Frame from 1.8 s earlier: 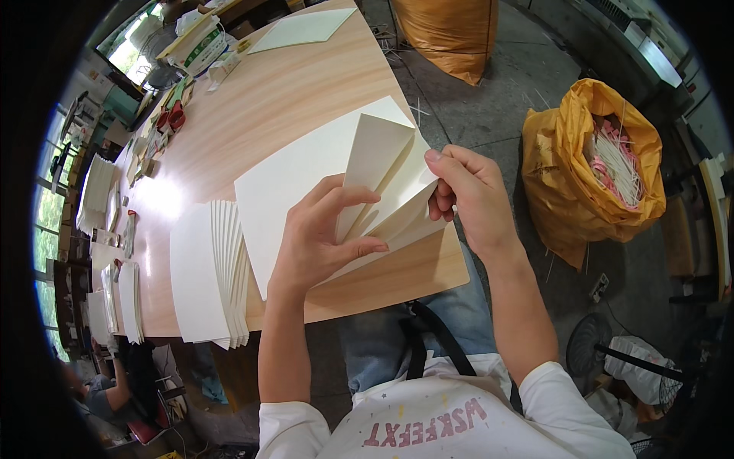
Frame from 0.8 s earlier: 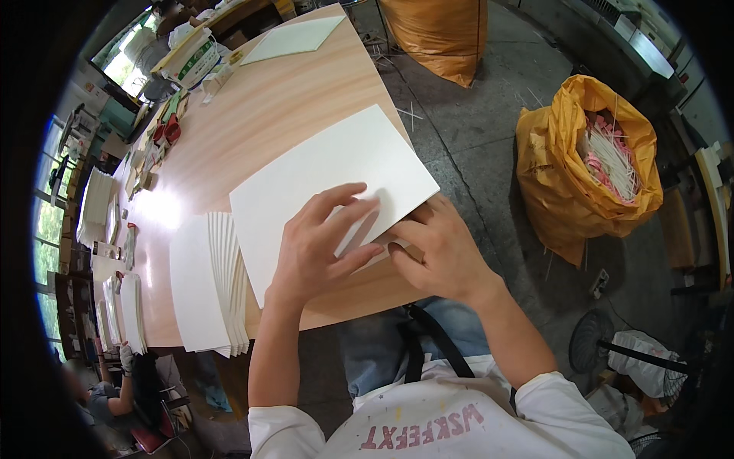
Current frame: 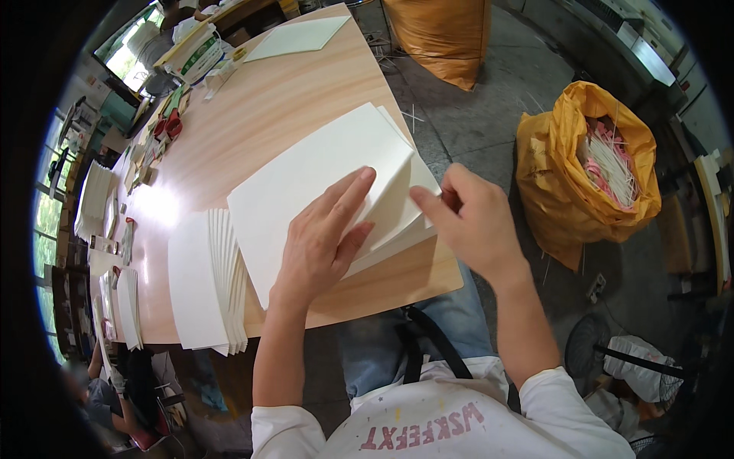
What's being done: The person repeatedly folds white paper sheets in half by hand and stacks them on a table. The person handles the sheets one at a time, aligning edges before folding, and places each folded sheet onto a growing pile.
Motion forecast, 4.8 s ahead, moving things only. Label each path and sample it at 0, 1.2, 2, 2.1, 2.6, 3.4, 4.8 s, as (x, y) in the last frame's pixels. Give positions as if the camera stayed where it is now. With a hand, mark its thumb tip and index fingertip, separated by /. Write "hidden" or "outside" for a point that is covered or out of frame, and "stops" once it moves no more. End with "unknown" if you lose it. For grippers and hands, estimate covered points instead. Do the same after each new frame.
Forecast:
left hand: (372, 224)/(380, 190) (363, 226)/(368, 193) (385, 241)/(385, 201) (384, 240)/(384, 203) (379, 228)/(384, 188) (389, 250)/(382, 203) (385, 241)/(386, 193)
right hand: (413, 195)/(444, 207) (414, 162)/(428, 197) (404, 248)/(390, 230) (404, 248)/(390, 229) (427, 209)/(455, 220) (418, 167)/(433, 201) (409, 246)/(392, 230)

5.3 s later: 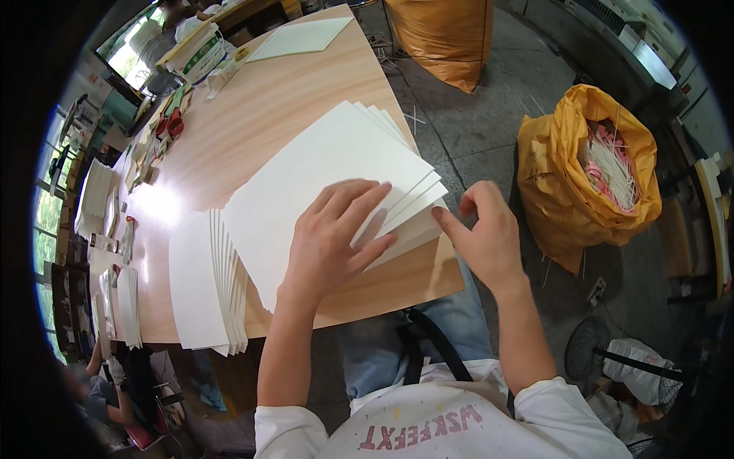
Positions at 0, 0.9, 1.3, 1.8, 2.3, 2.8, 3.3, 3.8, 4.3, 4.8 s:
left hand: (384, 232)/(387, 189) (389, 248)/(386, 200) (374, 224)/(385, 194) (393, 249)/(386, 200) (390, 241)/(390, 198) (378, 230)/(389, 196) (380, 234)/(386, 200) (378, 224)/(391, 204) (393, 244)/(392, 205) (371, 224)/(389, 191)
right hand: (442, 208)/(463, 214) (423, 169)/(435, 203) (417, 169)/(433, 202) (428, 166)/(435, 205) (408, 245)/(396, 230) (409, 241)/(399, 229) (443, 209)/(461, 219) (410, 188)/(433, 213) (422, 174)/(430, 208) (411, 183)/(430, 213)

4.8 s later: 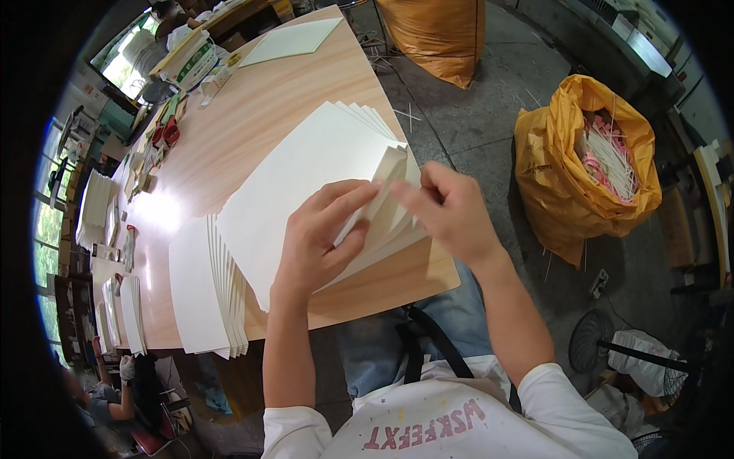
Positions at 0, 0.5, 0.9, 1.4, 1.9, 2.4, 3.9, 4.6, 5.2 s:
left hand: (362, 224)/(379, 190) (387, 246)/(378, 203) (386, 247)/(377, 202) (378, 233)/(380, 198) (373, 224)/(376, 182) (392, 249)/(381, 202) (389, 244)/(388, 194) (380, 220)/(391, 178) (397, 245)/(386, 202)
right hand: (399, 181)/(421, 210) (407, 169)/(424, 204) (435, 184)/(443, 198) (408, 238)/(393, 223) (421, 210)/(452, 215) (410, 174)/(422, 207) (406, 243)/(395, 230) (427, 212)/(451, 219) (412, 174)/(422, 206)

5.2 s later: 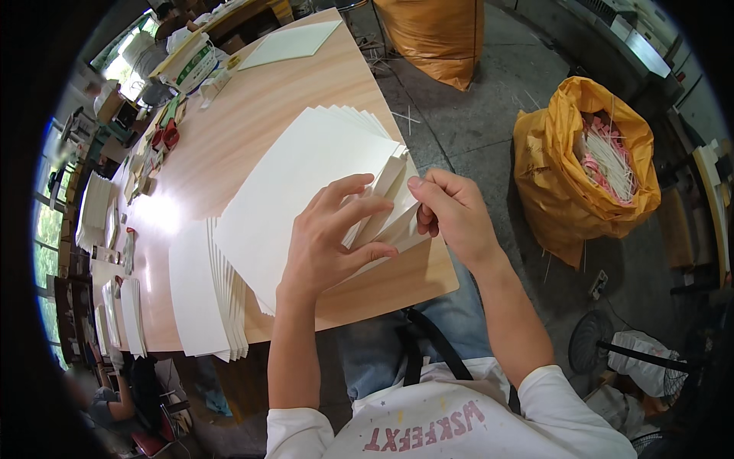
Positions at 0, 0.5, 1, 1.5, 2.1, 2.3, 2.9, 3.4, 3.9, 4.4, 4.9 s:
bunch of white paper sheets: (294, 187) (295, 187) (294, 186) (293, 185) (303, 202) (301, 202) (320, 222) (198, 293) (204, 286) (190, 290) (195, 287)
left hand: (396, 249)/(386, 206) (396, 257)/(387, 202) (382, 230)/(384, 199) (393, 249)/(386, 201) (322, 265)/(313, 208) (269, 297)/(268, 287) (312, 305)/(319, 289) (221, 355)/(219, 341) (209, 337)/(215, 326) (213, 336)/(233, 345) (353, 226)/(354, 221)
right hand: (412, 179)/(421, 211) (415, 175)/(426, 214) (410, 177)/(422, 212) (427, 178)/(430, 206) (399, 265)/(388, 236) (391, 262)/(385, 236) (392, 254)/(393, 239) (399, 246)/(388, 221) (404, 246)/(392, 220) (462, 199)/(446, 200) (421, 217)/(454, 224)

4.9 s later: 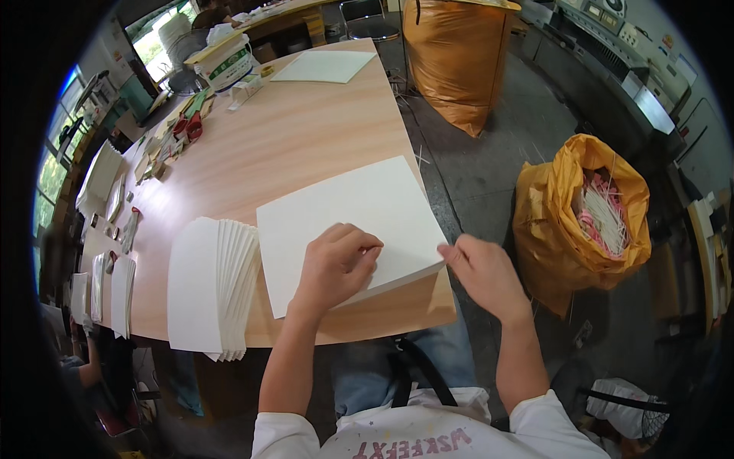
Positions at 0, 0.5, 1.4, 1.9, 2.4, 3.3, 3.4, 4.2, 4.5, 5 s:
left hand: (374, 252)/(375, 247) (392, 273)/(387, 243) (395, 279)/(390, 243) (394, 278)/(392, 237) (391, 270)/(397, 240) (396, 284)/(395, 246) (395, 284)/(394, 247) (378, 254)/(393, 230) (398, 275)/(398, 241) (396, 277)/(396, 241)
right hand: (435, 253)/(462, 263) (433, 211)/(441, 242) (434, 211)/(438, 242) (409, 275)/(410, 267) (409, 277)/(406, 267) (434, 213)/(439, 242) (434, 214)/(438, 242) (425, 221)/(436, 247) (432, 213)/(441, 243) (445, 232)/(452, 247)

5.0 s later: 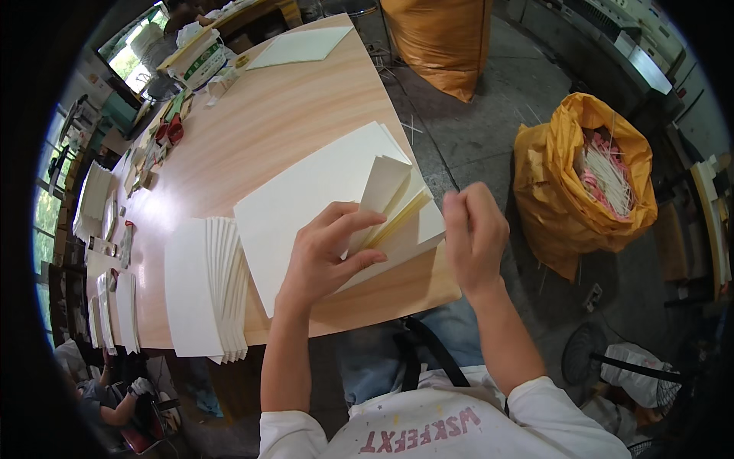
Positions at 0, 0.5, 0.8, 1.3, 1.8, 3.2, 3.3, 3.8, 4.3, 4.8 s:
left hand: (387, 258)/(382, 219) (385, 250)/(387, 216) (387, 247)/(387, 212) (375, 236)/(387, 219) (391, 260)/(387, 221) (390, 259)/(393, 210) (386, 256)/(391, 210) (389, 244)/(388, 198) (379, 238)/(390, 215) (395, 261)/(390, 217)
right hand: (435, 204)/(445, 219) (406, 256)/(396, 241) (422, 237)/(427, 229) (409, 194)/(429, 219) (415, 190)/(432, 219) (400, 263)/(393, 245) (401, 262)/(392, 244) (431, 228)/(448, 233) (411, 197)/(429, 221) (419, 186)/(431, 218)

